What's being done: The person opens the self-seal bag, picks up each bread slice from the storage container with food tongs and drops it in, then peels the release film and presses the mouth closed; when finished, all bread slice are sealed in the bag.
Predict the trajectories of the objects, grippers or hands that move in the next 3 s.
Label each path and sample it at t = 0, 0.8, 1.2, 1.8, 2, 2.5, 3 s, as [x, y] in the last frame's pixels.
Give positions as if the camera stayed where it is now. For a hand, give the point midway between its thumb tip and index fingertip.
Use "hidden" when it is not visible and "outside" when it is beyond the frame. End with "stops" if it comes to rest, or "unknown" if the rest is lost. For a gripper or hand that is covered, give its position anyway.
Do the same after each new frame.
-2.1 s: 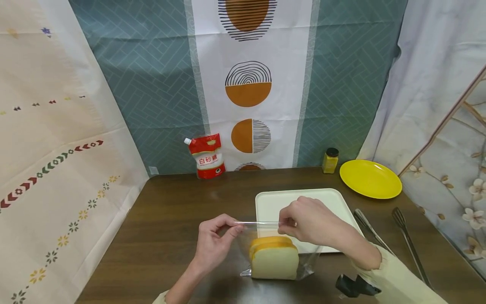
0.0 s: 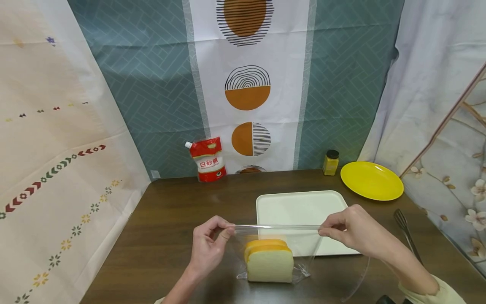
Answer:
clear self-seal bag with bread slices: [272, 253] [254, 252] [246, 252] [211, 235] [211, 228] [214, 224] hidden
left hand: [232, 230] [215, 230] [200, 235] [174, 205] [179, 194] [187, 190] unknown
right hand: [318, 236] [299, 234] [290, 236] [243, 205] [242, 195] [241, 189] unknown

